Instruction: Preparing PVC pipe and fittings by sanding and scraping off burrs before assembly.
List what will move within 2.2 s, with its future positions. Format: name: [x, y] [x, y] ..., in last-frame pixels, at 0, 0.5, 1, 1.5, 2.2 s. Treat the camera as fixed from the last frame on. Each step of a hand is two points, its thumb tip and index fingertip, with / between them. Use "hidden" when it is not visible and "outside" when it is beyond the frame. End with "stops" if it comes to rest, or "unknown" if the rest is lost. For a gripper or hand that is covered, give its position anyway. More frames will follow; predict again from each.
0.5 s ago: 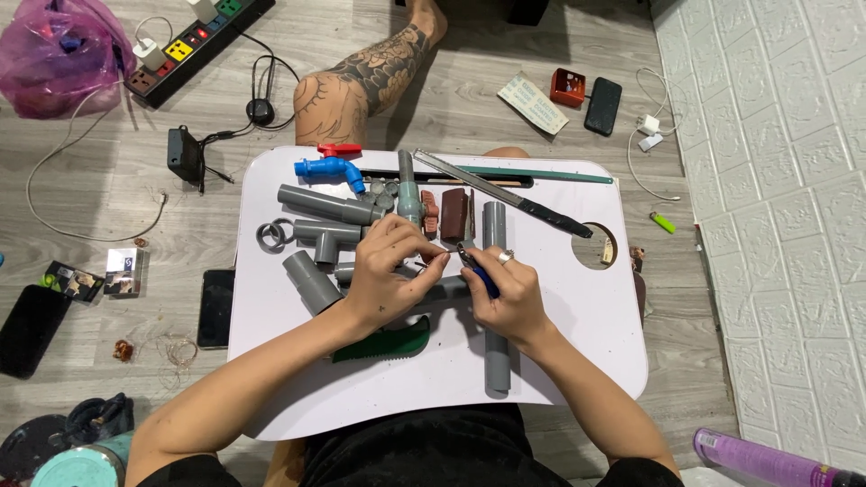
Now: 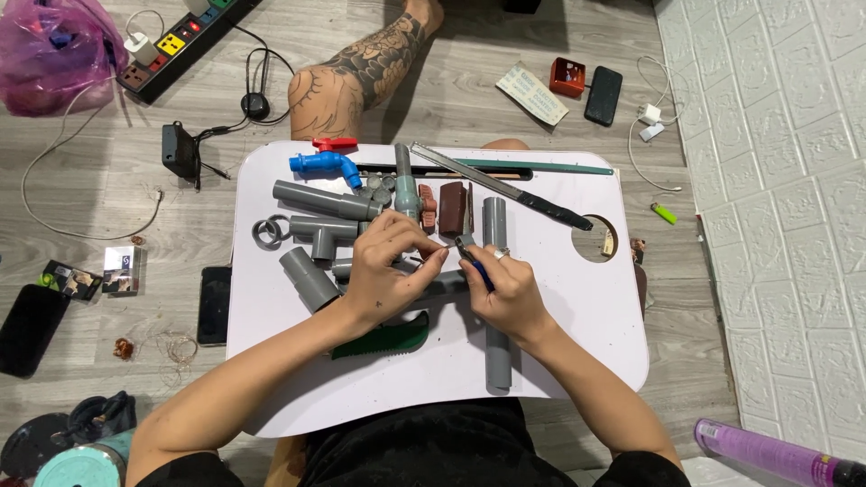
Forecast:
blue-handled cutting pliers: [475, 265] [496, 256] [493, 258] [478, 270] [481, 269]
right hand: [462, 258]/[462, 252] [485, 245]/[480, 238] [480, 246]/[477, 240] [459, 262]/[459, 248] [463, 261]/[463, 249]

